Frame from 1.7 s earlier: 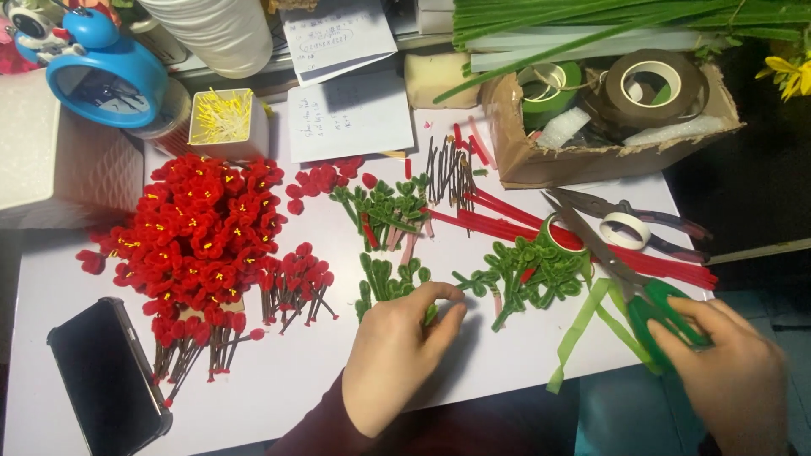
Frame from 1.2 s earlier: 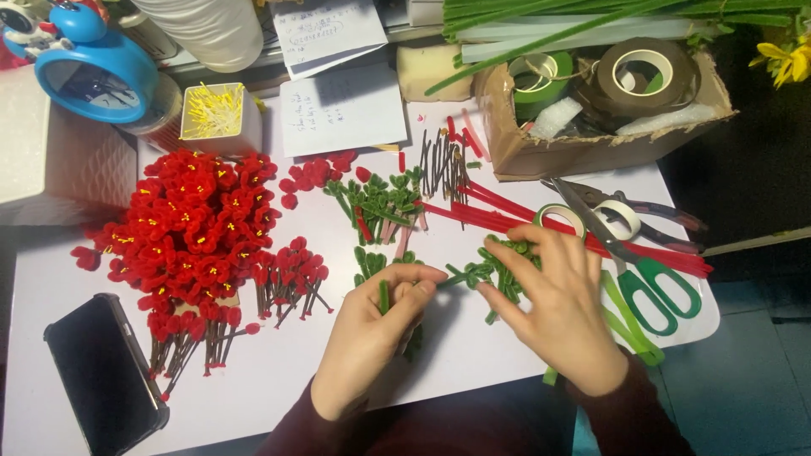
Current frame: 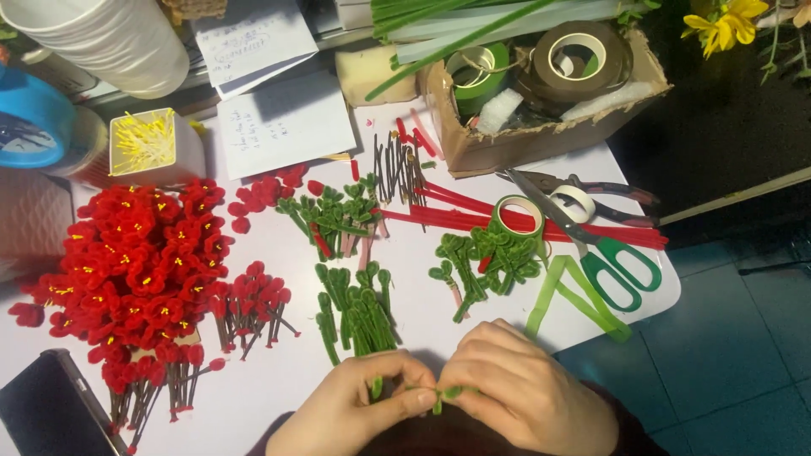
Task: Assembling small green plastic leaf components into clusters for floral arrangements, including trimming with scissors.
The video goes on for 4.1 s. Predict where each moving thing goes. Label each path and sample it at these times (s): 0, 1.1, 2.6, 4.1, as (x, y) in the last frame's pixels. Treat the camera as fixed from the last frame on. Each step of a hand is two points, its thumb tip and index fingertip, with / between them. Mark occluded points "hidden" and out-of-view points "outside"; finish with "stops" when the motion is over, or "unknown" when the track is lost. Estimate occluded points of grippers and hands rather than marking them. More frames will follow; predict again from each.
green pipe cleaner stem: (376, 386) hidden (373, 402) (372, 434)
green leaf cluster: (444, 396) (471, 414) (438, 418) (458, 440)
left hand: (434, 396)/(434, 400) (435, 408)/(427, 410) (434, 422)/(428, 436) (441, 430)/(424, 448)
right hand: (448, 392)/(446, 391) (449, 415)/(463, 417) (445, 422)/(444, 405) (448, 438)/(451, 424)

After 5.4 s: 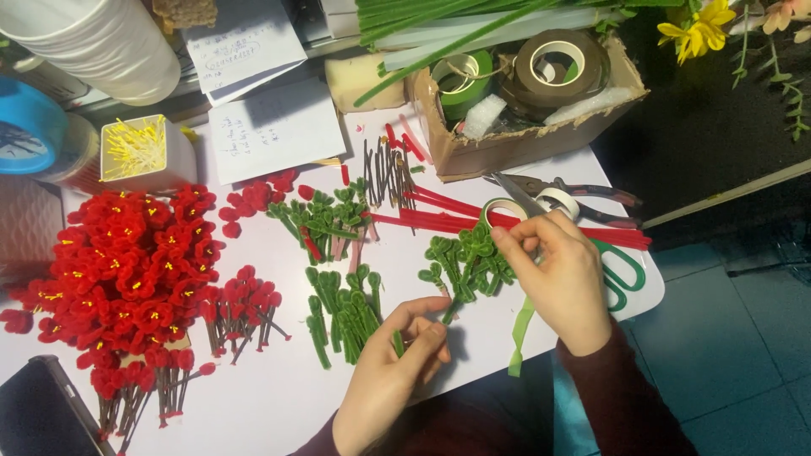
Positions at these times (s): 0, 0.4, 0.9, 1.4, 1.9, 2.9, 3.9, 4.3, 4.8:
green pipe cleaner stem: (398, 343) (394, 337) (391, 323) (373, 334) (377, 340) (369, 334) (365, 328) (384, 321) (388, 328)
green leaf cluster: (457, 295) (462, 290) (444, 282) (439, 300) (444, 307) (453, 312) (444, 340) (453, 351) (447, 357)
left hand: (440, 324)/(454, 305) (444, 315)/(449, 291) (444, 297)/(447, 294) (436, 308)/(437, 323) (439, 319)/(446, 327) (439, 324)/(440, 307) (434, 325)/(439, 319) (443, 329)/(454, 318) (440, 340)/(446, 336)
right hand: (497, 236)/(513, 248) (484, 258)/(491, 263) (462, 292)/(466, 301) (443, 309)/(449, 296) (455, 324)/(455, 304) (456, 321)/(455, 324) (442, 346)/(448, 354) (454, 354)/(446, 357) (448, 363)/(443, 363)

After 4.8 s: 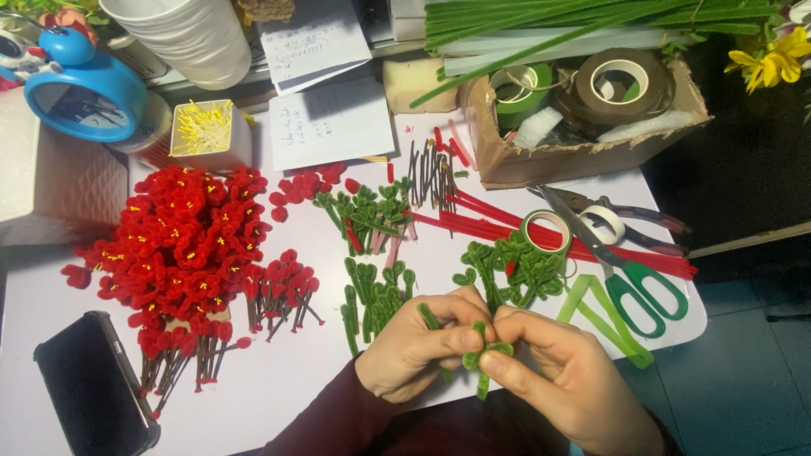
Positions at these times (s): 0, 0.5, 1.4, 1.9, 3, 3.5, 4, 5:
green pipe cleaner stem: (431, 320) (434, 355) (415, 320) (427, 361) (409, 322) (397, 317) (403, 310) (391, 304)
green leaf cluster: (485, 356) (499, 347) (497, 338) (500, 326) (475, 296) (467, 285) (460, 277) (455, 283)
left hand: (482, 338)/(486, 335) (486, 320)/(492, 315) (485, 329)/(484, 324) (480, 322)/(483, 320) (472, 307)/(470, 318) (463, 305)/(467, 303) (464, 298)/(460, 296) (444, 283)/(447, 290)
right hand: (487, 361)/(481, 361) (490, 341)/(508, 357) (494, 344)/(497, 350) (496, 333)/(512, 343) (485, 303)/(492, 307) (498, 289)/(484, 286) (490, 299)/(483, 284) (466, 319)/(467, 310)

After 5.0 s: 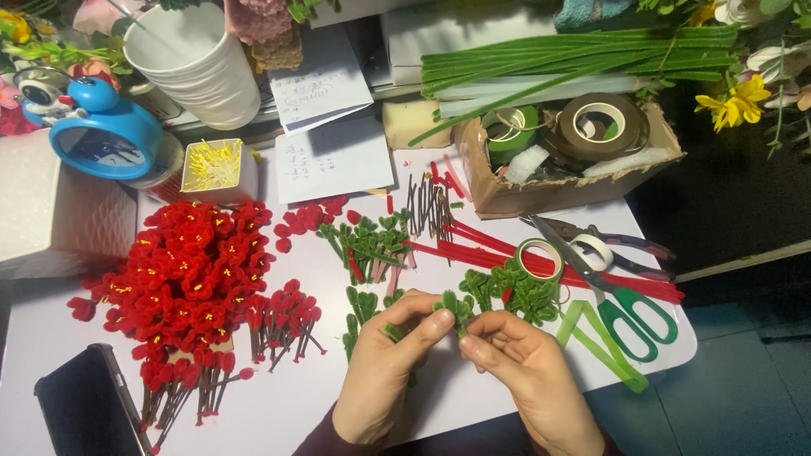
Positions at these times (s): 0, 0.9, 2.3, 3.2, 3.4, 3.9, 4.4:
green pipe cleaner stem: (394, 333) (416, 375) (427, 350) (417, 356) (422, 361) (431, 366) (430, 363)
green leaf cluster with red stem: (512, 282) hidden (482, 320) (478, 321) (485, 323) (488, 329) (489, 330)
left hand: (445, 313)/(447, 319) (414, 304)/(423, 319) (485, 334)/(484, 338) (473, 330)/(470, 340) (477, 336)/(477, 340) (482, 339)/(474, 345) (482, 338)/(477, 347)
right hand: (466, 347)/(466, 338) (521, 301)/(526, 296) (492, 318)/(497, 321) (496, 336)/(501, 323) (496, 346)/(496, 345) (496, 344)/(507, 345) (497, 349)/(507, 340)

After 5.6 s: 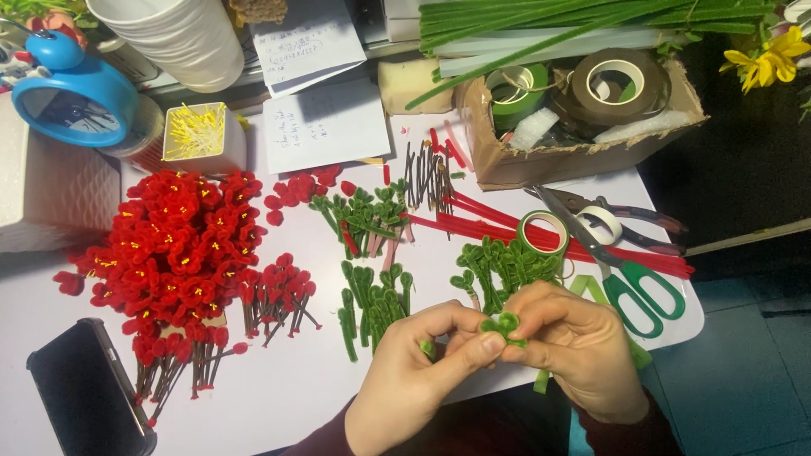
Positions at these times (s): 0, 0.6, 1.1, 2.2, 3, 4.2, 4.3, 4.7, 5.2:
green pipe cleaner stem: (427, 347) (417, 345) (406, 344) (424, 349) (436, 364) (441, 368) (434, 363) (422, 344) (422, 344)
green leaf cluster with red stem: (503, 329) (497, 323) (498, 348) (488, 314) (508, 319) (520, 315) (535, 300) (512, 264) (512, 264)
left hand: (497, 340)/(499, 347) (493, 335)/(491, 315) (488, 349)/(482, 344) (489, 334)/(479, 333) (495, 352)/(502, 364) (500, 352)/(497, 364) (496, 344)/(501, 345) (473, 328)/(476, 293) (472, 327)/(480, 297)
right hand: (507, 359)/(516, 336) (512, 326)/(514, 315) (504, 357)/(509, 340) (501, 322)/(495, 318) (515, 304)/(512, 302) (530, 298)/(524, 291) (554, 283)/(547, 271) (539, 254)/(532, 239) (520, 261)/(530, 262)

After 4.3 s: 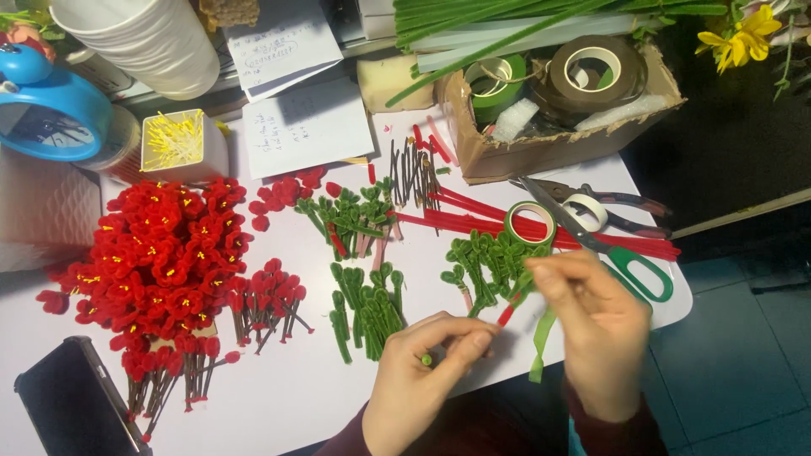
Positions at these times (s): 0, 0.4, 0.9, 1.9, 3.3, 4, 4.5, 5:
green pipe cleaner stem: (426, 360) (413, 342) (413, 342) (427, 335) (413, 360) (412, 355) (399, 351) (394, 350)
green leaf cluster with red stem: (520, 291) (495, 256) stops
green leaf cluster: hidden (482, 298) (480, 301) (484, 280) (467, 322) (463, 307) (479, 317) (477, 310)
left hand: (486, 337)/(491, 338) (463, 322)/(465, 288) (462, 322)/(469, 291) (478, 314)/(482, 295) (464, 334)/(458, 354) (461, 324)/(467, 335) (469, 328)/(461, 313) (461, 323)/(460, 315)
right hand: (541, 274)/(533, 262) (526, 245)/(518, 230) (508, 253)/(518, 253) (504, 291)/(509, 288) (477, 344)/(478, 328) (477, 320)/(479, 318) (488, 322)/(482, 311) (481, 324)/(485, 311)

